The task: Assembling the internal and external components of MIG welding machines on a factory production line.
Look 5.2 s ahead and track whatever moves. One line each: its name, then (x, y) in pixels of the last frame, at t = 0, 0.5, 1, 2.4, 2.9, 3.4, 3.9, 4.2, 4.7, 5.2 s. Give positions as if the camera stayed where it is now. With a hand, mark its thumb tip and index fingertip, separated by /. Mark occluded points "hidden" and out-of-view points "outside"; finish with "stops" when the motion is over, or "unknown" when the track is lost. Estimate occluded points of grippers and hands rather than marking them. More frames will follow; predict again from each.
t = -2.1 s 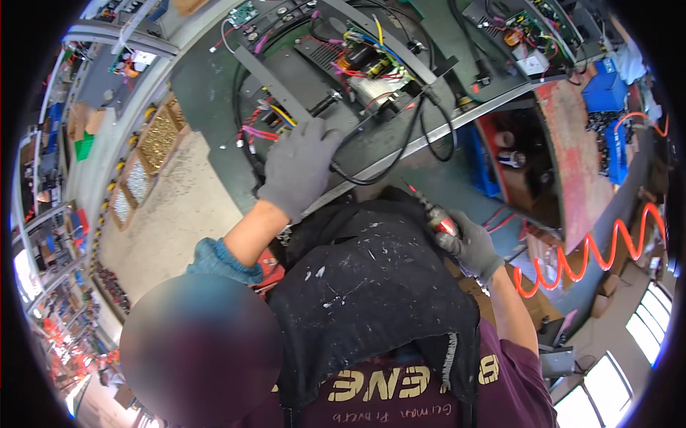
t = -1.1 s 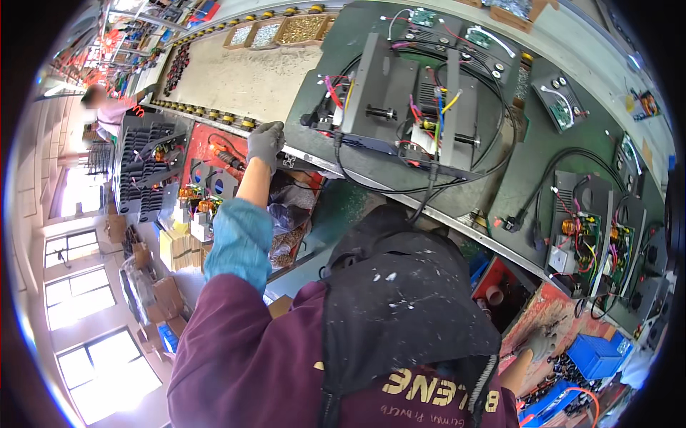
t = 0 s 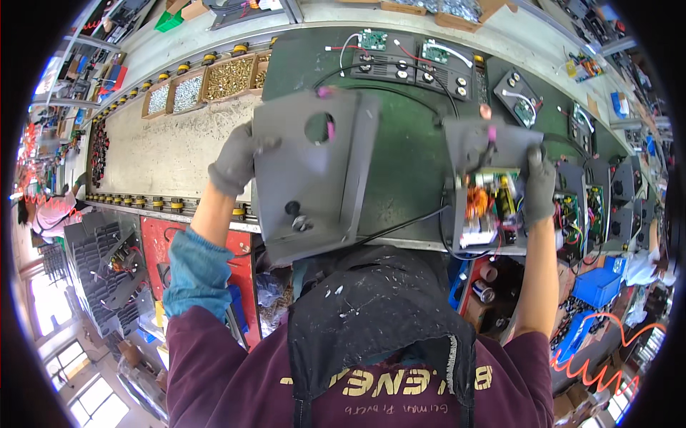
dark metal welder chassis with circuit board: (313, 171) (296, 173) (294, 197) (272, 175) (301, 158) stops
dark metal welder chassis with circuit board: (488, 184) (448, 185) (445, 177) stops
dark metal welder chassis with circuit board: (568, 203) (568, 203) (568, 203) (568, 203) (568, 203) (568, 203) (568, 203) (568, 203) (568, 203) (552, 210)
green conveyor pallet: (541, 144) (541, 144) (541, 144) (541, 144) (541, 144) (541, 144) (536, 168) (530, 166) (536, 164) (538, 178)
black power cable: (381, 86) (381, 86) (381, 86) (320, 78) (341, 80) (366, 82) stops
left hand: (281, 140)/(289, 122) (240, 151)/(249, 143) (257, 171)/(254, 113) (280, 81)/(284, 66) (224, 119)/(235, 101) (366, 220)/(341, 170) (554, 273)/(565, 259) (556, 255)/(564, 242) (566, 223)/(563, 208) (574, 182)/(556, 175)
right hand: (527, 144)/(517, 149) (498, 93)/(473, 115) (306, 159)/(266, 122) (268, 142)/(264, 139) (276, 98)/(257, 92) (516, 179)/(518, 166) (599, 227)/(610, 223) (600, 207)/(602, 212) (598, 203)/(600, 210) (597, 179)/(598, 182)

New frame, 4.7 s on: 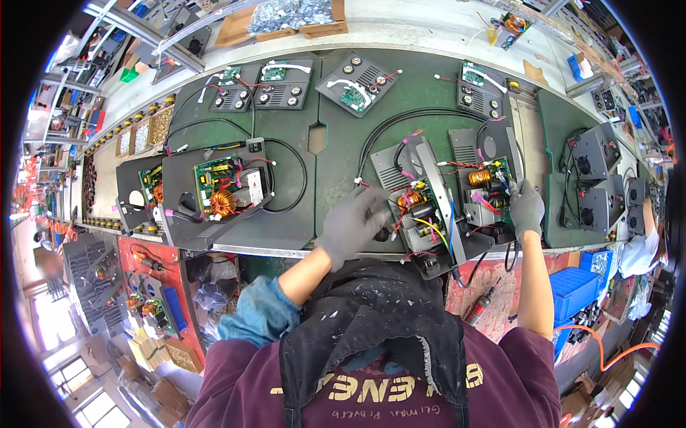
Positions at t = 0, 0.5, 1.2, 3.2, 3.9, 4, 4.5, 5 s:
dark metal welder chassis with circuit board: (420, 203) (417, 201) (437, 185) (446, 191) (446, 168) (448, 164) hidden hidden
dark metal welder chassis with circuit board: (488, 182) (490, 181) (550, 212) (529, 201) stops
MIG 200 front panel with orange knob: (481, 90) (481, 90) (481, 90) (498, 93) (499, 77) (507, 82) (487, 162) (466, 158)
left hand: (387, 215)/(384, 196) (438, 159)/(418, 156) (430, 171)/(429, 156) (437, 248)/(412, 203) (461, 142)/(435, 126) (463, 143)/(432, 120) (478, 187)/(424, 140) (461, 143)/(426, 114)
right hand: (512, 183)/(520, 192) (500, 148)/(509, 153) (598, 209)/(589, 201) (516, 74)/(514, 72) (562, 53)/(553, 47) (571, 57)/(560, 53) (583, 121)/(566, 124) (528, 162)/(526, 165)

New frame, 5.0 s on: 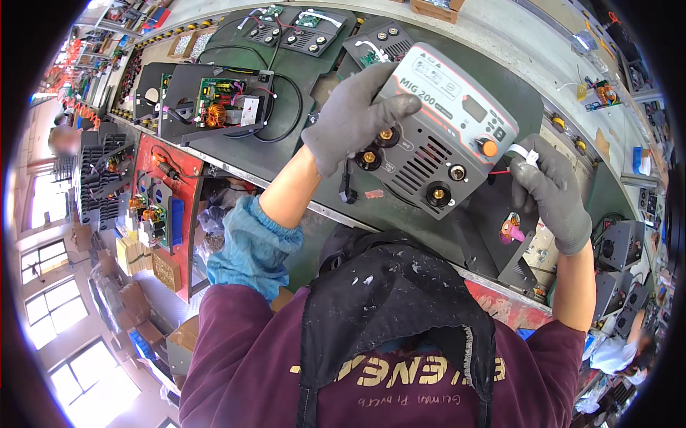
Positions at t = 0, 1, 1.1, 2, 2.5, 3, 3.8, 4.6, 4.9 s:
MIG 200 front panel with orange knob: (434, 131) (435, 110) (427, 100) (428, 118) stops
MIG 200 front panel with orange knob: (377, 47) (377, 47) (377, 47) outside (574, 190) (542, 309) (521, 217) (529, 218) (527, 219)
left hand: (422, 104)/(406, 74) (403, 70)/(418, 72) (393, 67)/(398, 64) outside (534, 136)/(540, 110) (515, 304)/(531, 210) (512, 228)/(513, 176) (519, 225)/(511, 187) (489, 225)/(490, 193)
right hand: (516, 165)/(515, 172) (402, 134)/(441, 109) (404, 136)/(442, 111) (408, 136)/(500, 72) (485, 251)/(540, 231) (592, 320)/(601, 296) (571, 210)/(568, 197) (574, 261)/(567, 241) (567, 278)/(559, 258)

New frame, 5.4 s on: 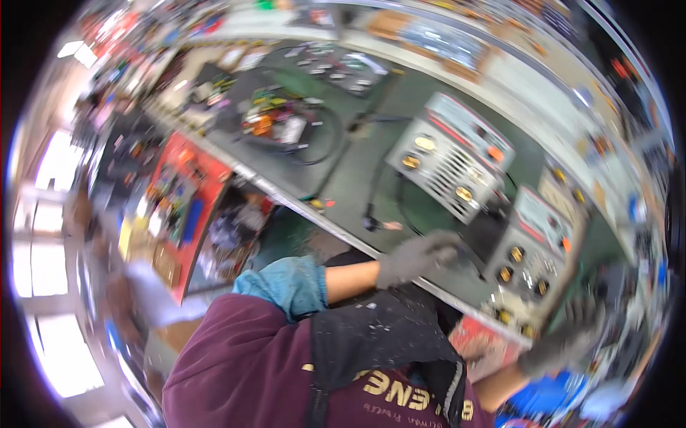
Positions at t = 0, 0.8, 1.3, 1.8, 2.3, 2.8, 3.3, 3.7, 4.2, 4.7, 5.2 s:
MIG 200 front panel without knob cap: (359, 73) (359, 73) (360, 70) (199, 57) (194, 86) (202, 93) (220, 91) (221, 82) (225, 82) (213, 96) (213, 96)
MIG 200 front panel without knob cap: (316, 60) (316, 60) (316, 60) (316, 60) (316, 60) (316, 60) (316, 60) (316, 60) (310, 50) (204, 28) (170, 72)
left hand: (449, 251)/(454, 235) (190, 150)/(204, 142) (173, 125)/(190, 125) (200, 75)/(222, 81) (196, 83)/(213, 84) (215, 94)/(228, 96) (230, 82)/(247, 85) (231, 85)/(247, 89) (234, 89)/(250, 89) (182, 52)/(205, 41) (160, 72)/(170, 62)
right hand: (590, 331)/(598, 300) (334, 107)/(345, 101) (360, 91)/(367, 86) (206, 103)/(229, 78) (227, 97)/(234, 80) (230, 95)/(264, 77) (262, 90)/(284, 80) (331, 71)/(342, 68) (311, 53)/(314, 53) (185, 62)/(192, 52) (156, 59)/(174, 34)

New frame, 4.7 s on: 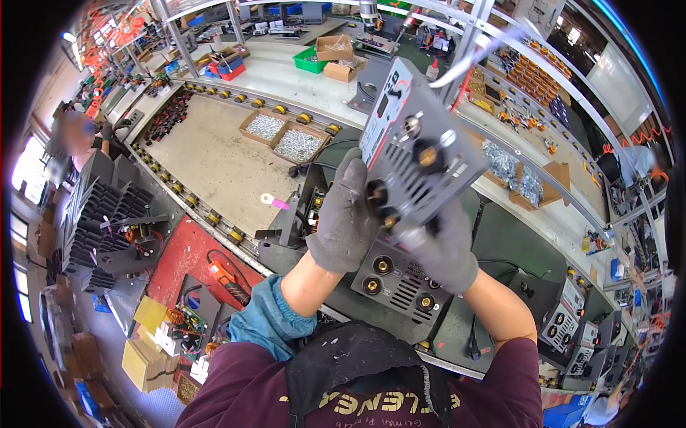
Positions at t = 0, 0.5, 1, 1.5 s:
MIG 200 front panel without knob cap: (418, 150) (296, 200) (313, 203) (307, 203)
left hand: (354, 172)/(371, 152) (250, 172)/(259, 148) (288, 173)/(280, 156) (287, 184)/(295, 172)
right hand: (408, 227)/(405, 200) (364, 203)/(359, 125) (357, 205)/(364, 171) (338, 253)/(323, 202)

